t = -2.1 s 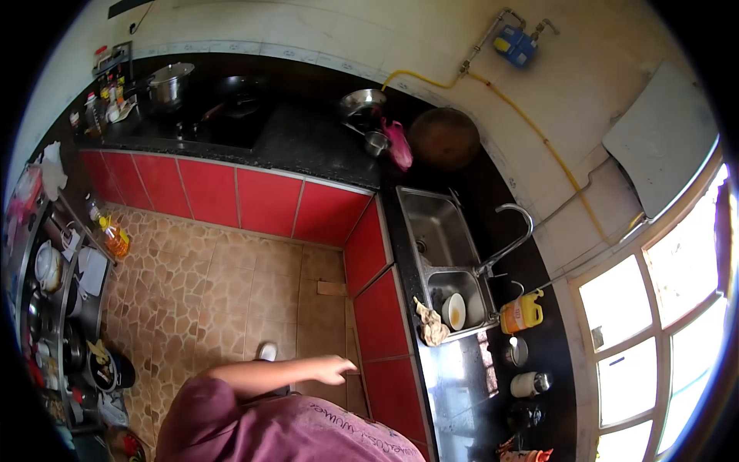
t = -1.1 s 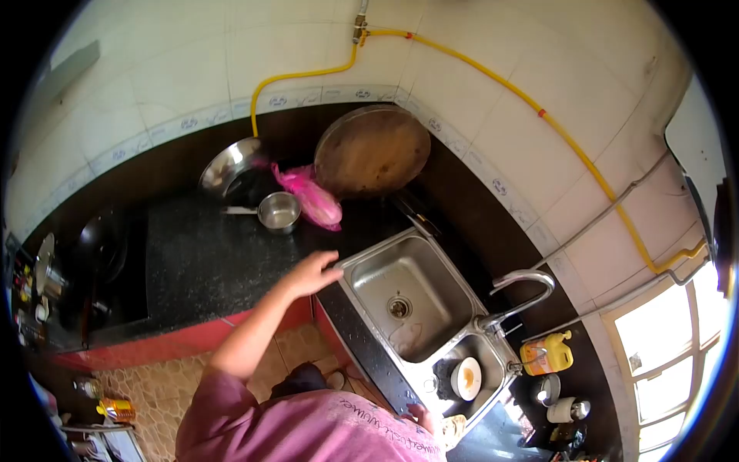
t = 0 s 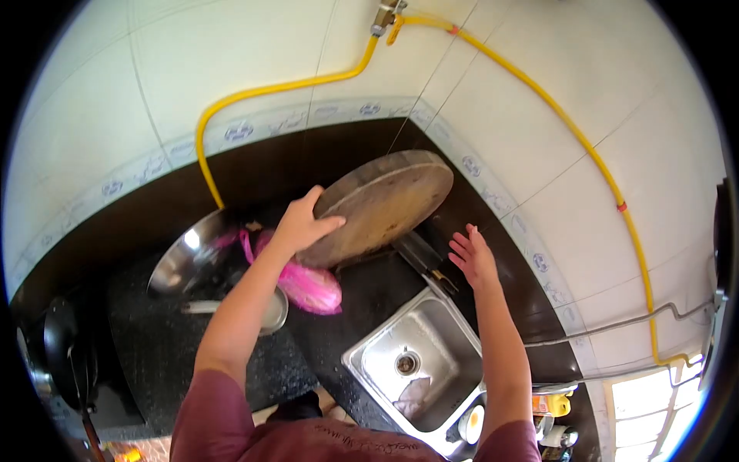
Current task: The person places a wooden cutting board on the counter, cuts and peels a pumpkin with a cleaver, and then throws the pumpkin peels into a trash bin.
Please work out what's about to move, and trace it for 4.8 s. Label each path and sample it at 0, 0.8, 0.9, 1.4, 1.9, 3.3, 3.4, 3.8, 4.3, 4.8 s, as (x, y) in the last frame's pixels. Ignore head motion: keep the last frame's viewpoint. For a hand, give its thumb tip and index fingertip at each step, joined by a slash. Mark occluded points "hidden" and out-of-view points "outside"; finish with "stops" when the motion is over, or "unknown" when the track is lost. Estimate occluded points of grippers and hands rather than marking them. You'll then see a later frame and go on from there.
round wooden cutting board: (372, 210) (376, 224) (374, 222) (412, 296) (438, 453) outside stops
left hand: (343, 220)/(327, 199) (333, 237)/(315, 216) (331, 237)/(311, 220) (351, 349)/(373, 290) outside (523, 458)/(512, 450) (520, 457)/(510, 448) (516, 456)/(508, 447) (516, 459)/(514, 449) (517, 459)/(514, 450)
right hand: (469, 232)/(463, 229) (445, 203)/(434, 198) (448, 205)/(439, 198) (498, 307)/(496, 293) outside/(468, 461) outside outside outside outside outside

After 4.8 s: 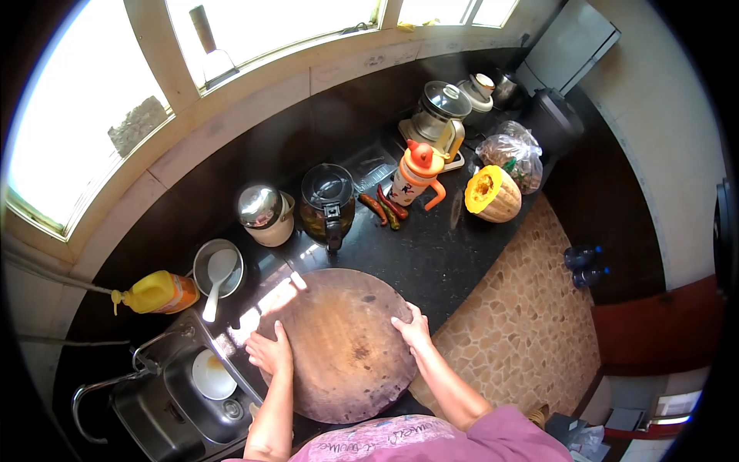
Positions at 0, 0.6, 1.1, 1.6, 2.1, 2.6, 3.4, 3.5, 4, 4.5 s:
large pumpkin half: (493, 194) (493, 194) (493, 194) (494, 195) (496, 222) (393, 360) (358, 362) (359, 370) stops
left hand: (278, 325)/(255, 334) (278, 326)/(254, 332) (342, 317)/(322, 318) (489, 202)/(475, 210) (492, 218)/(458, 222) (344, 363)/(339, 359) (357, 383)/(326, 385) (365, 394)/(333, 398) outside outside
right hand: (391, 320)/(409, 302) (394, 325)/(410, 302) (533, 208)/(530, 204) (495, 170)/(485, 179) (513, 201)/(495, 206) (428, 316)/(395, 336) (397, 345)/(384, 342) (402, 351)/(390, 348) (398, 402)/(395, 395) outside

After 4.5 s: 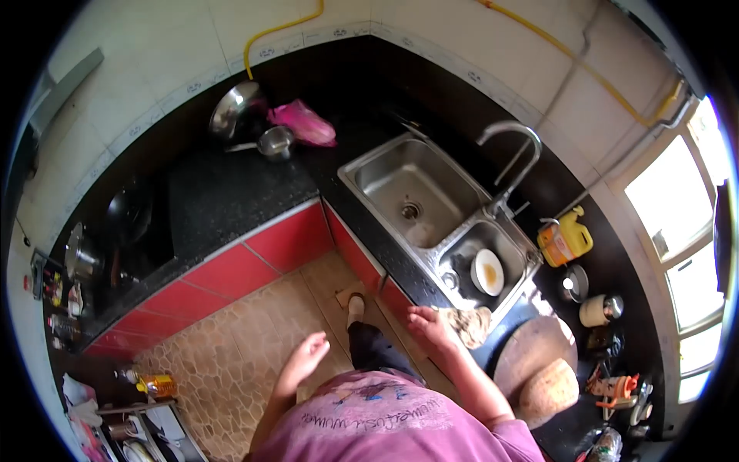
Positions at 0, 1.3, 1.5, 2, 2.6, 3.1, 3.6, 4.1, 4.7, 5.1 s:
large pumpkin half: (547, 393) (547, 393) (547, 393) (547, 393) (547, 393) (553, 390) (551, 389) (555, 392) (561, 387) (564, 388)
steel cleaver: (400, 118) (400, 85) (405, 67) (437, 332) outside outside outside (589, 433) (597, 424) (630, 406)
left hand: (327, 346)/(323, 335) (271, 254)/(267, 259) (273, 249)/(270, 253) (298, 248)/(300, 245) (466, 405)/(470, 382) (542, 414)/(546, 370) (539, 391)/(552, 365) (547, 399)/(548, 364) (556, 391)/(547, 363) (555, 393)/(550, 365)
right hand: (412, 316)/(409, 310) (424, 124)/(427, 119) (420, 133)/(425, 131) (410, 382)/(420, 386) outside outside outside (546, 447)/(544, 445) (557, 445)/(556, 443) (576, 430)/(583, 420)

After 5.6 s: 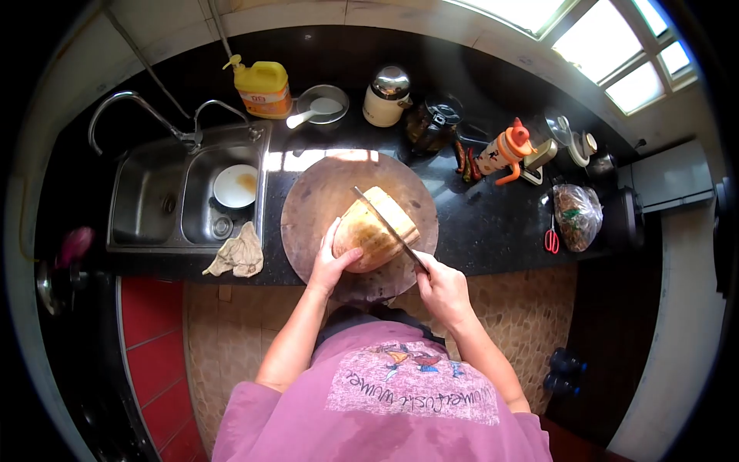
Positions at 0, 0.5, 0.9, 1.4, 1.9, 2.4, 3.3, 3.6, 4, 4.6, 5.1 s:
steel cleaver: (382, 221) (381, 218) (379, 216) (382, 212) (378, 212) (381, 216) (389, 224) (394, 224) (394, 228) (400, 232) (386, 219)
left hand: (360, 253)/(340, 221) (360, 253)/(340, 221) (361, 252)/(340, 220) (362, 254)/(341, 222) (362, 253)/(341, 221) (361, 256)/(338, 220) (462, 160)/(442, 73) (419, 192)/(411, 136) (420, 205)/(417, 153) (419, 206)/(419, 159) (396, 185)/(391, 149)
right hand: (421, 271)/(416, 253) (420, 268)/(416, 252) (420, 266)/(417, 254) (425, 267)/(422, 255) (422, 264)/(419, 255) (425, 264)/(422, 261) (426, 265)/(425, 263) (429, 267)/(425, 264) (431, 265)/(430, 261) (428, 261)/(427, 257) (424, 248)/(426, 246)

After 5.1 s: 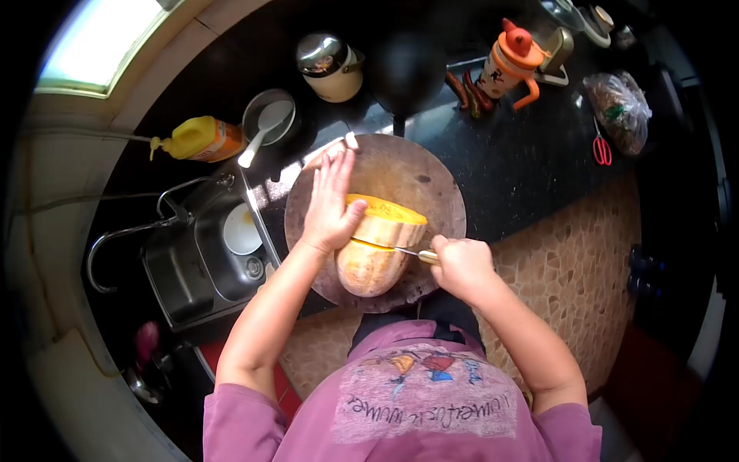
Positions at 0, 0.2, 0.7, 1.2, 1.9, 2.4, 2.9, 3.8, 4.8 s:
large pumpkin half: (373, 264) (373, 264) (373, 264) (373, 264) (377, 283) (386, 288) (384, 289) (384, 278) (373, 322)
steel cleaver: (379, 245) (377, 241) (374, 244) (377, 246) (369, 236) (370, 233) (381, 248) (560, 153) (556, 133)
left hand: (372, 202)/(349, 149) (361, 196)/(349, 152) (327, 177)/(323, 168) (332, 175)/(323, 161) (311, 277)/(325, 263) (378, 295)/(341, 264) (371, 294)/(337, 276) (367, 286)/(336, 287) (352, 363)/(350, 325)
right hand: (440, 256)/(443, 251) (442, 259)/(442, 255) (442, 262)/(439, 255) (440, 256)/(438, 255) (429, 262)/(426, 255) (430, 257)/(429, 251) (447, 267)/(440, 255) (568, 199)/(570, 188) (494, 286)/(477, 268)

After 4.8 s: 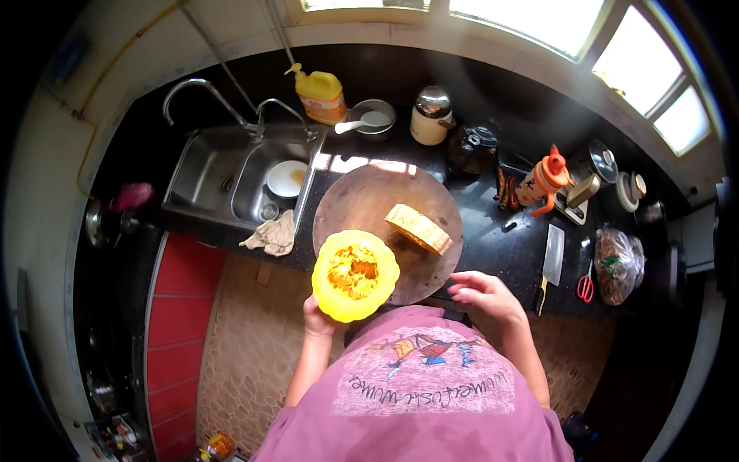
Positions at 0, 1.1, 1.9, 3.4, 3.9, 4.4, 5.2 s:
large pumpkin half: (354, 276) (556, 274) (535, 234) stops
steel cleaver: (553, 255) (553, 255) (553, 254) (536, 266) (461, 247) (425, 228) (387, 222)
round pumpkin slice: (418, 230) (418, 230) (418, 230) (388, 216) (386, 220) (377, 223) (369, 238)
left hand: (316, 296)/(333, 272) (554, 294)/(538, 250) (521, 269)/(527, 247) (379, 209)/(350, 202) (367, 213)/(353, 208) (359, 227)/(351, 206) (359, 277)/(346, 233)
right hand: (460, 293)/(453, 278) (579, 305)/(560, 274) (550, 272)/(562, 269) (528, 304)/(528, 297) (466, 281)/(466, 284) (418, 255)/(417, 260) (419, 248)/(415, 227)

